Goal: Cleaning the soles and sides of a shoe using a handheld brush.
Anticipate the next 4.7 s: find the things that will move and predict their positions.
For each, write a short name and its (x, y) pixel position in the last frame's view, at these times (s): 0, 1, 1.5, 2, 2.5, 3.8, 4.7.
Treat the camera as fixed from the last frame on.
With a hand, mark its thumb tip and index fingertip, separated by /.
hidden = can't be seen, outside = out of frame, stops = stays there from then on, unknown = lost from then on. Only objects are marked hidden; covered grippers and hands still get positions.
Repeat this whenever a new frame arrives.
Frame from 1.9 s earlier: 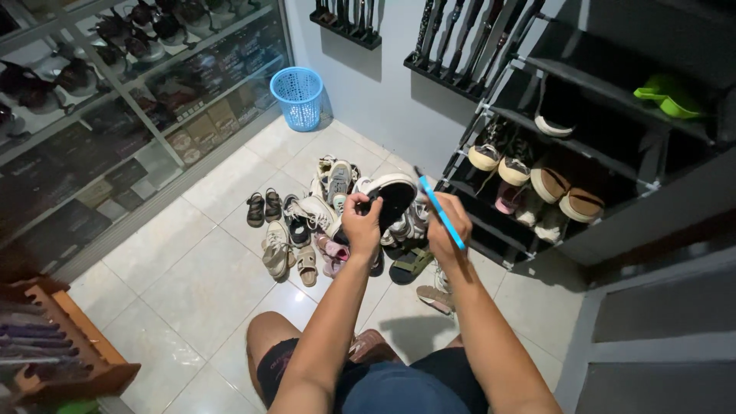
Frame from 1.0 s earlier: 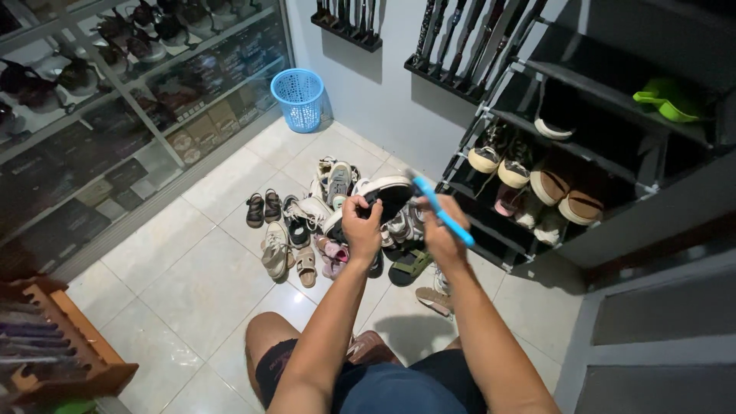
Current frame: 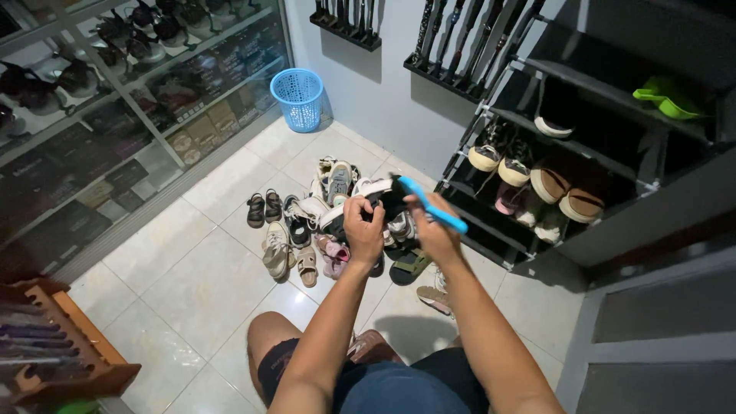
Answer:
black sandal with white sole: (376, 199) (397, 215) (386, 205) (356, 200) (362, 195) (352, 185) (404, 183)
blue hand brush: (428, 204) (440, 216) (432, 217) (441, 233) (451, 248) (414, 272) (467, 272)
left hand: (380, 205)/(368, 211) (376, 222)/(371, 220) (367, 206)/(377, 194) (361, 202)/(355, 194) (367, 210)/(354, 195) (346, 208)/(372, 192) (419, 207)/(420, 197)
right hand: (413, 206)/(410, 198) (427, 215)/(435, 201) (429, 226)/(426, 206) (431, 230)/(424, 225) (425, 248)/(423, 238) (407, 271)/(396, 257) (450, 268)/(453, 257)

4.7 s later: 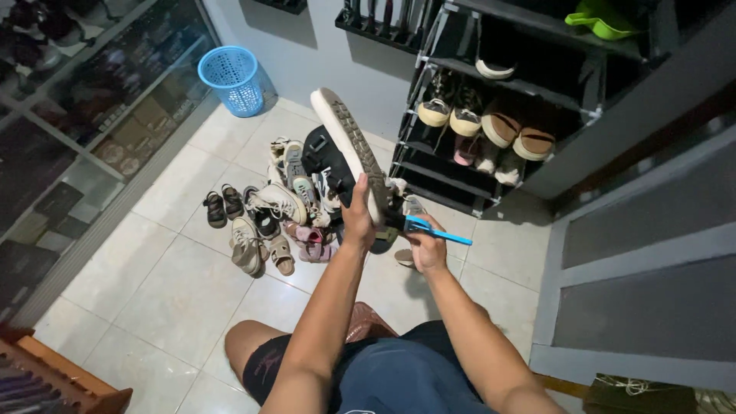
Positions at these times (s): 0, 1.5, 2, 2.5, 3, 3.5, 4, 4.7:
black sandal with white sole: (345, 155) (432, 160) (443, 167) (447, 186) (458, 173) (447, 176) (438, 186) (436, 202)
blue hand brush: (428, 231) (491, 236) (483, 255) (487, 279) (507, 262) (495, 260) (481, 275) (505, 279)
left hand: (364, 178)/(365, 167) (441, 177)/(443, 170) (445, 186)/(452, 181) (447, 201)/(461, 205) (457, 186)/(476, 193) (446, 188)/(466, 191) (434, 197)/(454, 197) (434, 217)/(452, 221)
right hand: (411, 231)/(412, 219) (472, 229)/(472, 218) (465, 246)/(467, 234) (471, 268)/(472, 255) (496, 260)/(498, 247) (483, 258)/(482, 246) (465, 262)/(464, 256) (483, 271)/(487, 255)

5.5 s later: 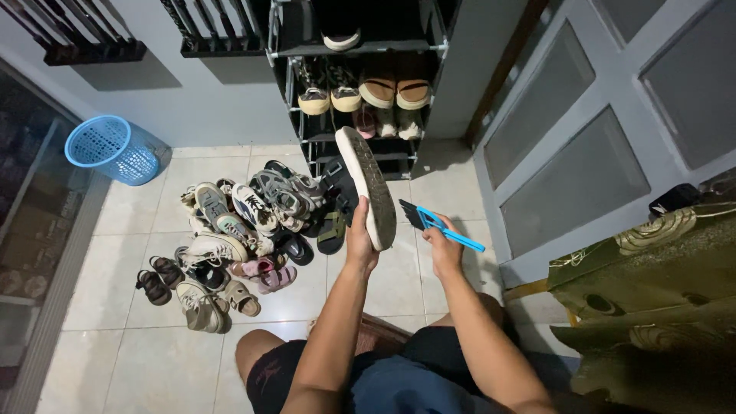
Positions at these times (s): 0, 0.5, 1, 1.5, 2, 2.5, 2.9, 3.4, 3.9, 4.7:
black sandal with white sole: (362, 184) (356, 183) (369, 189) (368, 190) (369, 192) (371, 190) (374, 192) (361, 189) (365, 183) (375, 165)
blue hand brush: (439, 227) (436, 228) (440, 228) (439, 228) (434, 227) (433, 234) (441, 231) (426, 228) (425, 211) (440, 216)
left hand: (361, 201)/(377, 196) (357, 199)/(372, 194) (378, 206)/(379, 198) (371, 203)/(377, 195) (370, 204)/(381, 198) (369, 199)/(385, 198) (370, 201)/(386, 198) (358, 198)/(375, 197) (366, 194)/(382, 196) (376, 175)/(390, 174)
right hand: (427, 230)/(428, 214) (434, 230)/(430, 220) (423, 229)/(419, 214) (427, 230)/(428, 217) (426, 232)/(423, 220) (426, 240)/(422, 229) (432, 234)/(433, 221) (418, 232)/(412, 223) (409, 212)/(407, 198) (432, 216)/(432, 201)

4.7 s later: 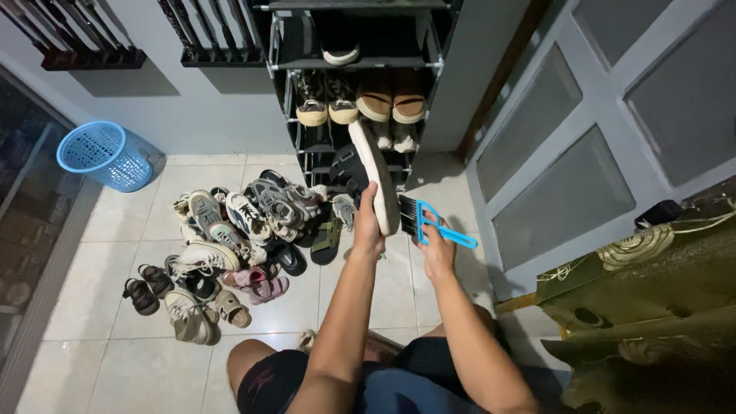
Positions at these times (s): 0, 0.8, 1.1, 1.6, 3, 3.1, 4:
black sandal with white sole: (370, 176) (368, 186) (380, 190) (375, 186) (371, 189) stops
blue hand brush: (434, 228) (432, 223) (444, 211) (435, 227) (429, 210) (429, 217) (427, 216)
left hand: (371, 186)/(384, 186) (371, 198)/(381, 196) (382, 201)/(393, 200) (372, 200)/(391, 199) (368, 199)/(386, 203) stops
right hand: (426, 227)/(426, 213) (424, 225)/(422, 216) (431, 209)/(431, 197) (425, 229)/(424, 219) (422, 215)/(419, 207) (426, 220)/(422, 212) (418, 218)/(414, 208)

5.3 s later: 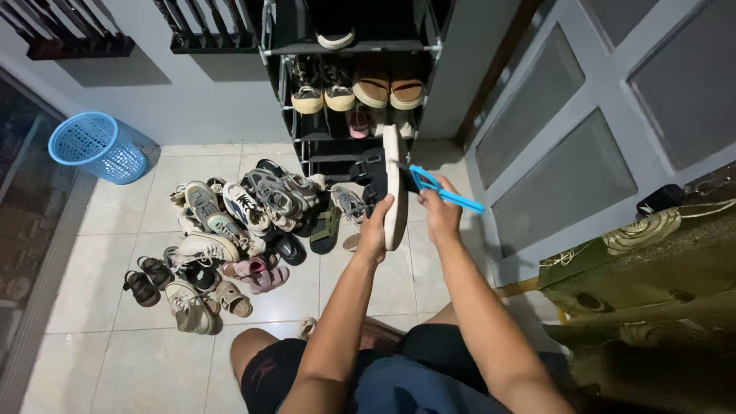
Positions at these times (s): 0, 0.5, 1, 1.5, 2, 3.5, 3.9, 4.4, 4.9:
blue hand brush: (436, 187) (436, 190) (446, 196) (434, 201) (447, 173) (435, 201) (440, 194) (440, 174) (453, 164)
right hand: (424, 191)/(424, 177) (423, 192)/(424, 179) (431, 193)/(431, 179) (425, 205)/(424, 194) (432, 175)/(433, 159) (425, 207)/(423, 194) (428, 198)/(426, 184) (429, 175)/(432, 162) (438, 164)/(443, 146)

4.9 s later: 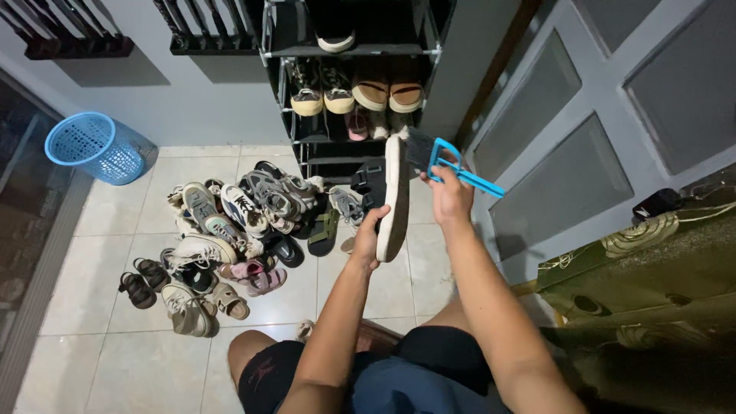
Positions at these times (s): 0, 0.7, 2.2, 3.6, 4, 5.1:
blue hand brush: (452, 168) (456, 164) (465, 163) (439, 195) (467, 162) (423, 215)
left hand: (385, 208)/(399, 213) (390, 207)/(401, 213) (398, 213)/(402, 219) (380, 212)/(382, 214) (394, 219)/(392, 214) (370, 198)/(386, 201)
right hand: (437, 168)/(442, 150) (441, 166)/(446, 150) (450, 162)/(455, 148) (433, 201)/(431, 192) (451, 166)/(452, 152) (414, 206)/(404, 207)

